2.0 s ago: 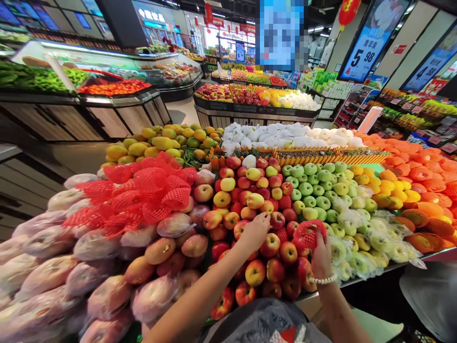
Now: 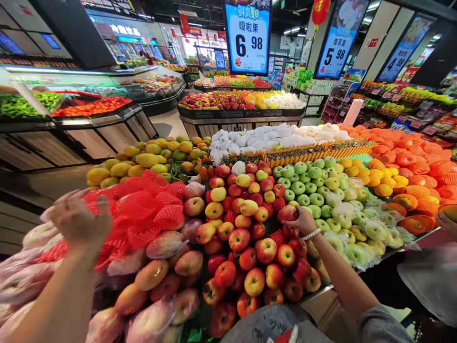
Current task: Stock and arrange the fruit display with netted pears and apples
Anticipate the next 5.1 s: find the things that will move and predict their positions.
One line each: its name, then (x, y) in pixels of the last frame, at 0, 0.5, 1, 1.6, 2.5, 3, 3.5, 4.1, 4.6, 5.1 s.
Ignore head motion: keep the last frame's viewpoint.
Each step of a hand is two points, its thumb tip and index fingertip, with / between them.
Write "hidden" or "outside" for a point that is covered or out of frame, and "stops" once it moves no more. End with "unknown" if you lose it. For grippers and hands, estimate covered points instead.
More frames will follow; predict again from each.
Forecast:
red apple: (288, 214) (308, 218) (293, 216) (274, 229) (277, 228) (277, 228) hidden hidden hidden hidden
yellow-red apple: (278, 237) (278, 236) (278, 235) (259, 232) (269, 245) (268, 243) (256, 247) (257, 245) (259, 243) (275, 237)
red foam net sleeve: (278, 237) hidden hidden (259, 232) (270, 244) (295, 231) (286, 220) (290, 230) (298, 244) (298, 247)
right hand: (281, 221)/(291, 213) (301, 224)/(310, 217) (287, 219)/(293, 217) (277, 236)/(270, 221) (271, 250)/(269, 230) (306, 226)/(300, 222) (281, 233)/(273, 222) (260, 253)/(268, 237) (278, 226)/(290, 211) (285, 229)/(298, 216)

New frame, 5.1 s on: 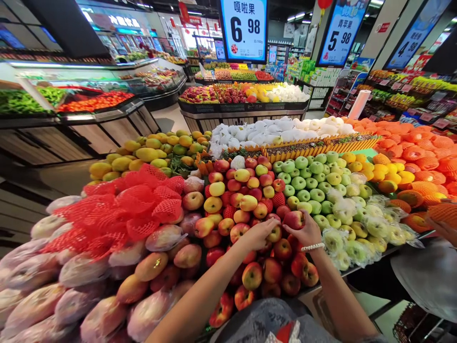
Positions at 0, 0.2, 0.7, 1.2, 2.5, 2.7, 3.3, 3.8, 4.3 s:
yellow-red apple: (273, 232) (271, 239) (281, 237) (281, 238) (281, 238) (281, 238) hidden hidden hidden
red foam net sleeve: (296, 243) (296, 244) hidden hidden hidden hidden hidden (324, 251) (310, 262)
red apple with yellow patch: (293, 220) (294, 223) (297, 221) (301, 221) (324, 220) (328, 225) (297, 244) (234, 237) (271, 244)
left hand: (263, 240)/(281, 225) (263, 246)/(280, 229) (275, 237)/(286, 228) (286, 273)/(300, 254) (303, 283)/(304, 256) (305, 277)/(305, 251) (302, 260)/(295, 229) (248, 239)/(227, 229) (280, 253)/(271, 232)
right hand: (283, 225)/(297, 213) (284, 227)/(298, 214) (286, 223)/(301, 214) (290, 221)/(306, 214) (314, 220)/(330, 211) (318, 227)/(333, 215) (293, 258)/(294, 231) (314, 223)/(311, 229) (300, 232)/(290, 231)

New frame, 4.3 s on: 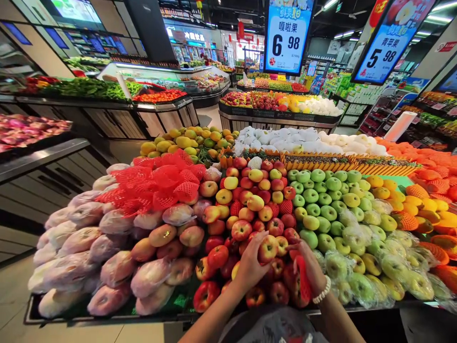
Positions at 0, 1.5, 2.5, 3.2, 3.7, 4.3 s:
red foam net sleeve: (303, 279) (282, 271) hidden hidden hidden hidden
red apple with yellow patch: (267, 249) (279, 245) (279, 245) hidden hidden hidden
pinkish red apple: hidden hidden (299, 252) (341, 260) (321, 255) (296, 254)
left hand: (273, 260)/(270, 236) (273, 283)/(281, 253) unknown
right hand: (299, 244)/(289, 241) (281, 248)/(284, 229) (311, 231)/(313, 226) (336, 253)/(337, 254) (320, 253)/(318, 248) (290, 265)/(294, 241)

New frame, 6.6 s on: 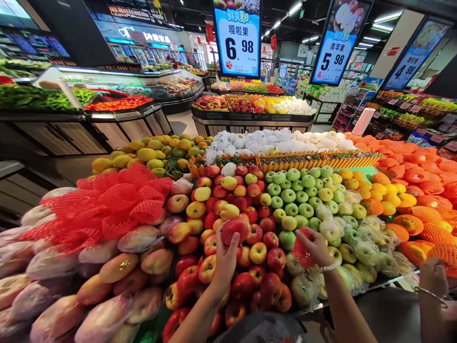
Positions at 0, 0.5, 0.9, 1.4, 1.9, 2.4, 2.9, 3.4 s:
dark red apple: (234, 232) (225, 240) (226, 239) (223, 241) (221, 246) (225, 246) (257, 213) (258, 218)
red foam net sleeve: (303, 250) (280, 228) (282, 225) (284, 221) (285, 234) (283, 239) (292, 289) (308, 278)
glossy red apple: hidden hidden hidden hidden hidden hidden (278, 257) (304, 247)
left hand: (235, 231)/(229, 222) (228, 240)/(218, 230) (228, 240)/(218, 229) (226, 242)/(217, 232) (222, 247)/(215, 236) (228, 247)/(218, 233) (263, 222)/(269, 211) (281, 273)/(280, 268)
right hand: (298, 233)/(299, 239) (274, 223)/(273, 220) unknown

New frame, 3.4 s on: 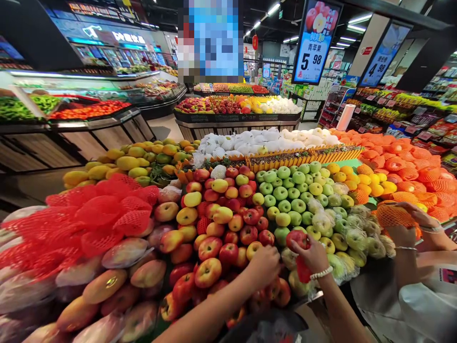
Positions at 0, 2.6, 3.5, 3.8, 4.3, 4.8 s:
red foam net sleeve: (303, 269) (89, 204) hidden hidden hidden hidden
glossy red apple: (298, 240) (272, 275) (274, 276) (268, 279) stops
right hand: (289, 242)/(298, 244) (262, 274)/(278, 258) (269, 296)/(272, 264) (263, 283)/(271, 255) (224, 250)/(232, 247) (227, 281)/(231, 256)

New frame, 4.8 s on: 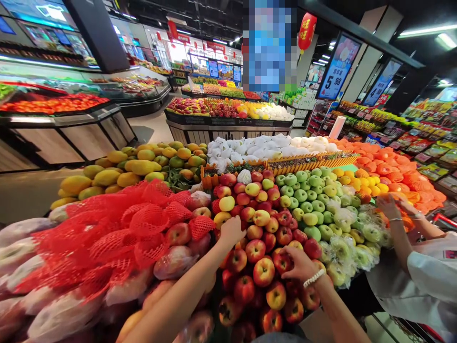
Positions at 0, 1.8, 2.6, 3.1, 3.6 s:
red-yellow apple: (240, 225) (241, 228) (260, 246) (277, 268) (279, 269)
red foam net sleeve: (240, 225) (241, 228) (260, 244) (277, 264) (286, 259)
left hand: (244, 230)/(240, 222) (246, 234)/(239, 225) (255, 239)/(253, 246) (264, 249)/(264, 262) (281, 280)/(281, 260)
right hand: (283, 278)/(280, 255) (273, 246)/(280, 236) (273, 258)/(273, 240) (284, 261)/(277, 255) (288, 263)/(280, 254)

